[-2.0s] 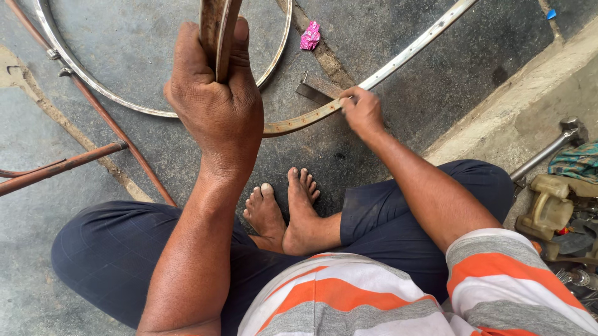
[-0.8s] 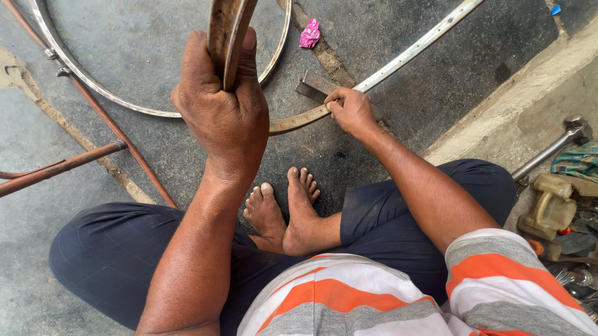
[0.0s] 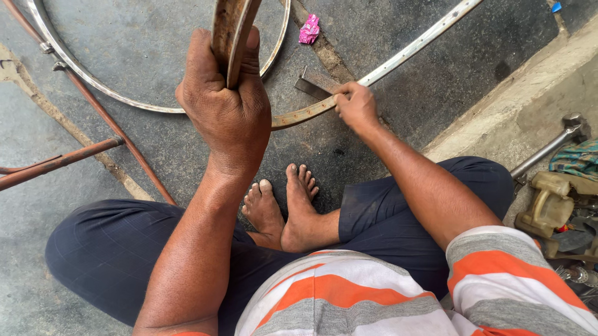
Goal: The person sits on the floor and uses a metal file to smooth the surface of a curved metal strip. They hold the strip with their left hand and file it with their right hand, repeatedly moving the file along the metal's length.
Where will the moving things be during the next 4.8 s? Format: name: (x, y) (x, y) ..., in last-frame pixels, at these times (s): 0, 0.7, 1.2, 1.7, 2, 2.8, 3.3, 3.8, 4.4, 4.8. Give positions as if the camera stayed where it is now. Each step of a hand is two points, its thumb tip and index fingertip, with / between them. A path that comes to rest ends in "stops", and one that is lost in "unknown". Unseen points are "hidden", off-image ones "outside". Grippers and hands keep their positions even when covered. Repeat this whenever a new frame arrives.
rusty curved metal wheel rim: (306, 113) (307, 111) (311, 102) (313, 110) (305, 113) stops
small metal file piece: (343, 96) (332, 103) (368, 82) (380, 77) (369, 77) (375, 79) (362, 85) (356, 92) (354, 92) (366, 81)
left hand: (252, 36)/(241, 66) (250, 46)/(245, 60) (263, 51)/(254, 68) (260, 48)/(247, 69) (197, 42)/(196, 69) (223, 44)/(226, 69) (224, 42)/(225, 71) (227, 42)/(230, 68) (231, 41)/(235, 68) (238, 43)/(239, 55)
right hand: (338, 99)/(337, 97) (337, 96)/(335, 94) (359, 85)/(357, 81) (383, 75)/(384, 72) (367, 81)/(365, 77) (364, 81)/(364, 79) (359, 84)/(358, 83) (356, 89)/(355, 88) (352, 90)/(350, 88) (357, 85)/(356, 83)

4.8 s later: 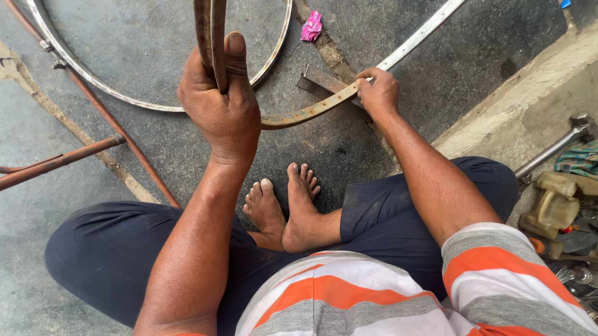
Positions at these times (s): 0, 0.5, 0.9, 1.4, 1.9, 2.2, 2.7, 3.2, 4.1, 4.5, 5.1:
small metal file piece: (367, 80) (356, 91) (369, 82) (350, 97) (361, 85) (361, 87) (358, 87) (349, 92) (340, 95) (345, 93) (346, 94)
left hand: (236, 45)/(237, 57) (236, 45)/(238, 60) (233, 45)/(236, 64) (231, 42)/(235, 67) (232, 45)/(236, 70) (236, 48)/(240, 67) (243, 49)/(243, 58) (250, 50)/(250, 59) (254, 54)/(254, 62) (252, 52)/(254, 68) (249, 53)/(251, 72)
right hand: (358, 85)/(356, 83) (351, 90)/(349, 88) (355, 88)/(353, 85) (350, 93)/(349, 91) (351, 92)/(350, 90) (349, 95)/(347, 92) (350, 90)/(349, 87) (346, 91)/(344, 89) (337, 93)/(336, 92) stops

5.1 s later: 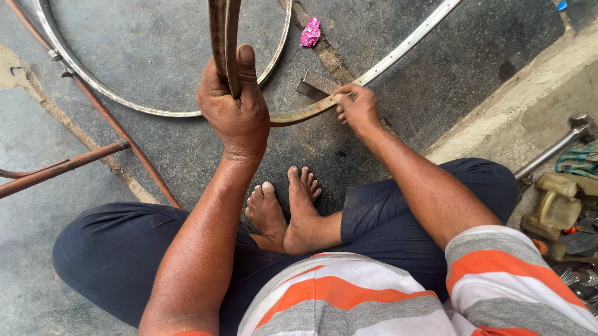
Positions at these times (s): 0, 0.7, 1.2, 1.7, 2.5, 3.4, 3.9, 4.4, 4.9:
rusty curved metal wheel rim: (305, 113) (306, 112) (312, 112) (312, 110) (314, 111) (316, 109) (315, 109) (310, 125) (291, 126)
small metal file piece: (347, 95) (358, 88) (343, 95) (343, 93) (352, 94) (349, 93) (374, 78) (360, 92) (354, 90)
left hand: (247, 55)/(250, 75) (253, 59)/(254, 68) (265, 66)/(263, 80) (267, 68)/(266, 79) (261, 66)/(261, 85) (282, 80)/(274, 91) (276, 88)/(269, 88) (266, 63)/(253, 77) (189, 86)/(204, 115)
right hand: (338, 97)/(336, 95) (343, 95)/(341, 91) (340, 93)/(338, 91) (337, 96)/(335, 92) (336, 97)/(334, 93) (341, 94)/(339, 91) (375, 74)/(377, 66) (358, 88)/(356, 82) (350, 93)/(349, 87)

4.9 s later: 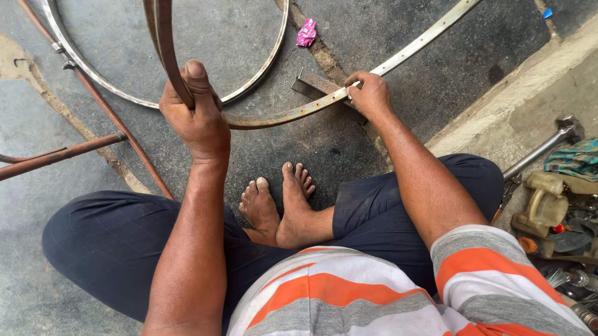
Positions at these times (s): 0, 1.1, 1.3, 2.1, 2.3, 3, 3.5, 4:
small metal file piece: (353, 87) (335, 100) (344, 92) (351, 89) (332, 100) (341, 96) (336, 101) (331, 90)
left hand: (195, 70)/(208, 101) (210, 61)/(221, 93) (212, 61)/(223, 94) (226, 70)/(237, 86) (230, 73)/(239, 93) (224, 79)/(234, 100) (224, 77)/(234, 96) (233, 81)/(239, 97)
right hand: (350, 90)/(349, 84) (335, 99)/(333, 95) (337, 97)/(335, 94) (337, 94)/(335, 91) (335, 97)/(333, 94) (337, 97)/(334, 93) (330, 99)/(327, 97) (328, 95)/(326, 93)

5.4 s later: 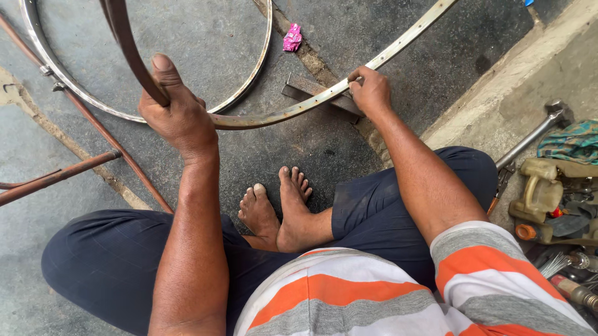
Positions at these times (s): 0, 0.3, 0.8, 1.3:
small metal file piece: (357, 80) (350, 79) (343, 87) (334, 95)
left hand: (159, 62)/(186, 99) (170, 52)/(192, 94) (173, 54)/(194, 94) (181, 52)/(200, 92)
right hand: (351, 84)/(351, 80) (342, 84)/(341, 82) (336, 89)/(334, 87) (327, 96)/(325, 94)

